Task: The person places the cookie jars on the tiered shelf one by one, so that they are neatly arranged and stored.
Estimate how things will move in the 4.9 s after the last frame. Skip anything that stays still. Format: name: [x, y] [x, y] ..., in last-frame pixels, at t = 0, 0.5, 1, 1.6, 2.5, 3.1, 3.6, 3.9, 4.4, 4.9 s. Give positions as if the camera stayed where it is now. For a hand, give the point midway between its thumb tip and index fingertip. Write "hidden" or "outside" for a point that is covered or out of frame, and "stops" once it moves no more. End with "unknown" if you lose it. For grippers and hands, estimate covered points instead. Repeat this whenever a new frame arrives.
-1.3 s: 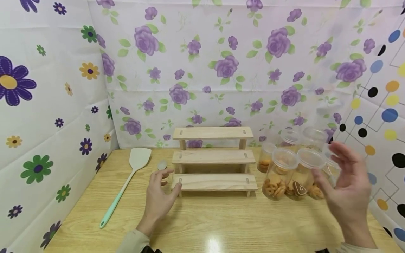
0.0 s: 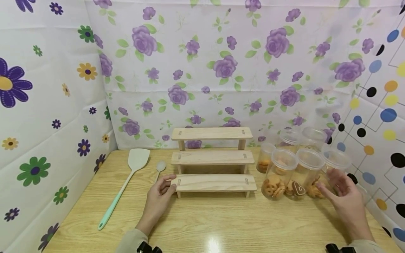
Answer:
tall clear jar of small golden cookies: [326, 175] [327, 174] [341, 166] [362, 130] [298, 110] [246, 107] [214, 101] [202, 104] [188, 105] [185, 111]
right hand: [318, 176] [317, 177] [328, 170] [348, 137] [286, 117] [242, 113] [210, 109] [199, 109] [187, 111] [184, 117]

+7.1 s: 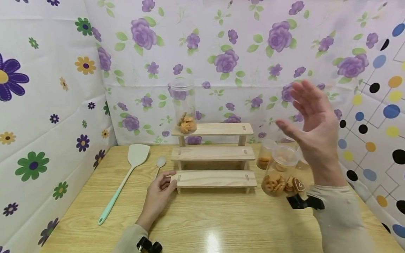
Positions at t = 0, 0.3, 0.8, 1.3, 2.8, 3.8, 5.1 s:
tall clear jar with chocolate heart cookie: [302, 176] [302, 176] [302, 176] [302, 176] [303, 170] [319, 138] [267, 96]
right hand: [284, 105] [312, 112] [324, 140] [316, 162] [298, 175] [312, 145] [263, 104]

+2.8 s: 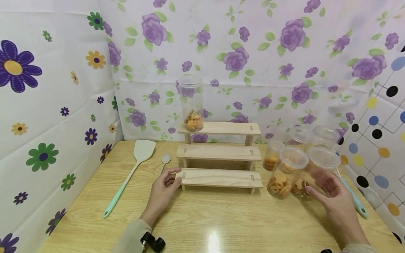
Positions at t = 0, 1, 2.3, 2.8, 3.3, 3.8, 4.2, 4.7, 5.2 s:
tall clear jar with chocolate heart cookie: [314, 174] [334, 141] [279, 97] [250, 96] [229, 96] [219, 104] stops
right hand: [305, 178] [323, 148] [274, 104] [245, 101] [225, 101] [218, 109] [218, 109] [221, 110] [234, 104]

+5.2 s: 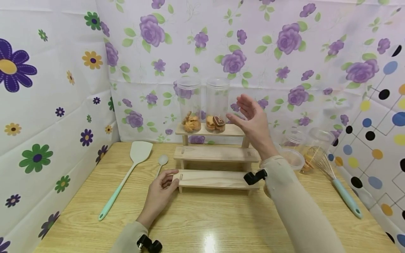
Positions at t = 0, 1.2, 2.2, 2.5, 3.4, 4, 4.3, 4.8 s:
tall clear jar of round and pretzel cookies: [290, 164] [290, 164] [290, 164] [286, 173] [286, 174] [286, 174] [286, 174] [290, 170]
right hand: [231, 106] [300, 134] [285, 172] [281, 175] [278, 179] [278, 179] [279, 179] [282, 177]

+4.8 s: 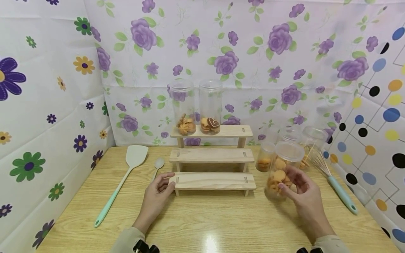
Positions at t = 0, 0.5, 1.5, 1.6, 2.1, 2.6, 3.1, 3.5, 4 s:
tall clear jar of round and pretzel cookies: [283, 169] [284, 155] [266, 118] [263, 115] [248, 108] [240, 108] stops
right hand: [278, 176] [278, 162] [260, 126] [257, 123] [244, 115] [237, 114] [237, 116] [237, 117] [247, 116]

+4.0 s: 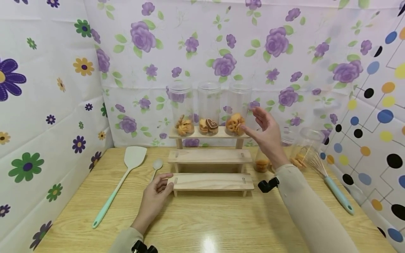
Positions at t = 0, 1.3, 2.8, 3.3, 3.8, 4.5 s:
medium clear jar of golden biscuits: [306, 150] [306, 150] [305, 150] [310, 147] [320, 138] [322, 127]
right hand: [245, 117] [314, 132] [297, 152] [302, 149] [311, 143] [311, 133]

